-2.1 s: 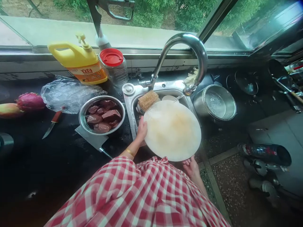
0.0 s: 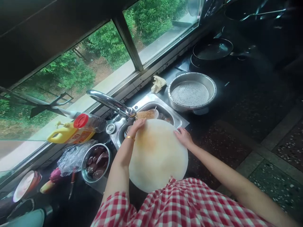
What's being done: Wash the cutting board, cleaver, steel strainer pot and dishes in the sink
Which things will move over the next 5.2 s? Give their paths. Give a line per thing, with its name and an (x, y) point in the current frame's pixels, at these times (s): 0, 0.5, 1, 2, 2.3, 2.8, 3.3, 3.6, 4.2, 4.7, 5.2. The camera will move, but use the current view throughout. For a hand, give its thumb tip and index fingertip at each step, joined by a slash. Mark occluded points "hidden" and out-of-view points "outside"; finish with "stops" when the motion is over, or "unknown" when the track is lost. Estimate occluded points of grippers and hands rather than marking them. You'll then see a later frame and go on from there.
round white cutting board: (158, 156) (153, 152) (153, 152) (155, 142) (156, 144) (155, 145) (157, 146) (156, 145) (162, 149) (157, 140) (159, 147)
right hand: (174, 131)/(176, 131) (166, 123)/(167, 122) (168, 122)/(167, 123) (183, 122)/(180, 123) (186, 128)/(183, 128) (188, 132)/(186, 131) (189, 133)/(187, 133) (189, 133)/(187, 133) (195, 143)/(195, 146) (188, 154)/(187, 155) (184, 150)/(185, 150)

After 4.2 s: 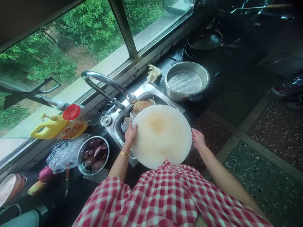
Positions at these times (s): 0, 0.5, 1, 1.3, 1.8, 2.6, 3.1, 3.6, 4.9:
round white cutting board: (161, 136) (155, 129) (158, 135) (158, 134) (156, 132) (155, 132) (157, 133) (161, 128) (163, 134)
left hand: (136, 125)/(132, 123) (151, 102)/(149, 100) (171, 125)/(170, 116) (144, 116)/(139, 110) (142, 125)/(136, 119) (167, 110)/(166, 104) (134, 125)/(127, 122) (147, 108)/(145, 103) (175, 115)/(174, 107)
right hand: (191, 128)/(191, 130) (185, 137)/(184, 139) (182, 135)/(182, 135) (181, 134)/(182, 134) (180, 133)/(180, 133) (183, 131)/(180, 134) (182, 134)/(181, 137) (185, 131)/(185, 130) (189, 136)/(188, 138)

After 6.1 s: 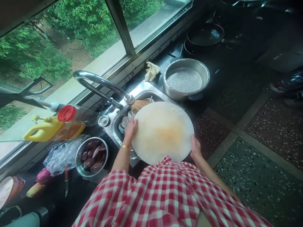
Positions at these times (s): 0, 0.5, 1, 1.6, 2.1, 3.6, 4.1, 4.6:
round white cutting board: (162, 133) (161, 134) (160, 136) (157, 138) (157, 136) outside outside outside
left hand: (137, 120)/(135, 116) (111, 121)/(106, 121) (139, 119)/(133, 111) (137, 119)/(133, 113) (183, 121)/(185, 113) outside outside outside
right hand: (192, 135)/(188, 136) (192, 135)/(189, 135) (192, 134)/(189, 135) (195, 134)/(192, 134) (198, 135)/(194, 136) (142, 159)/(143, 153) outside outside

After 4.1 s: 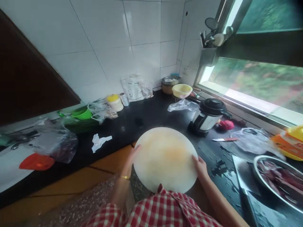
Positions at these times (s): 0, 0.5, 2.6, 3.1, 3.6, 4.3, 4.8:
round white cutting board: (165, 160) (147, 128) (158, 120) (158, 120) hidden hidden hidden
steel cleaver: (244, 178) hidden (183, 144) hidden hidden hidden hidden
left hand: (140, 145)/(141, 149) (129, 128)/(130, 134) (192, 162)/(193, 166) unknown
right hand: (192, 155)/(191, 154) (162, 120)/(164, 120) (188, 178)/(192, 168) outside outside unknown

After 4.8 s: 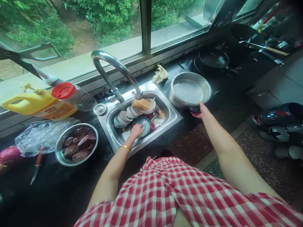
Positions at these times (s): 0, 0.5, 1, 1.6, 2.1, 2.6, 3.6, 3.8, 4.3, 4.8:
steel strainer pot: (189, 91) (193, 93) (186, 105) (169, 104) (154, 98) (157, 107) (144, 111) (145, 109) stops
tan loofah sponge: (142, 104) (142, 104) (145, 104) (121, 100) (116, 103) (124, 101) (140, 117) (150, 123) (140, 115) (145, 122)
left hand: (144, 128)/(143, 125) (155, 119)/(156, 116) (142, 103)/(143, 100) (120, 107)/(118, 104) (113, 108)/(112, 104) (121, 108)/(121, 105) (139, 121)/(140, 121) (147, 123)/(150, 123) (140, 120)/(141, 122) (145, 123)/(148, 123)
right hand: (199, 101)/(197, 105) (202, 106)/(203, 105) (206, 111)/(206, 111) (188, 94)/(187, 91) (157, 89)/(156, 71) (172, 93)/(174, 82) (156, 105)/(153, 89) (158, 104)/(155, 89) (161, 105)/(159, 90) (161, 105)/(159, 92)

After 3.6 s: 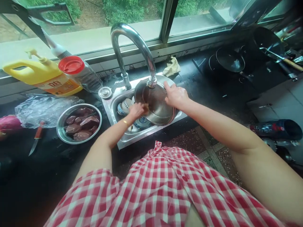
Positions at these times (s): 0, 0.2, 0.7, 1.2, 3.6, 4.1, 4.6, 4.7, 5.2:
tan loofah sponge: (145, 108) (154, 115) (145, 106) (150, 113) hidden (141, 102) (159, 95) (164, 93) (140, 106)
left hand: (144, 111)/(145, 112) (151, 115)/(154, 116) (145, 111)/(145, 113) (149, 115)/(151, 115) unknown
right hand: (166, 98)/(167, 81) (168, 97)/(169, 81) (171, 99)/(172, 84) (171, 99)/(171, 85) (170, 101)/(171, 87) (169, 101)/(171, 88) (172, 95)/(172, 89) (172, 95)/(172, 89) (169, 100)/(170, 85)

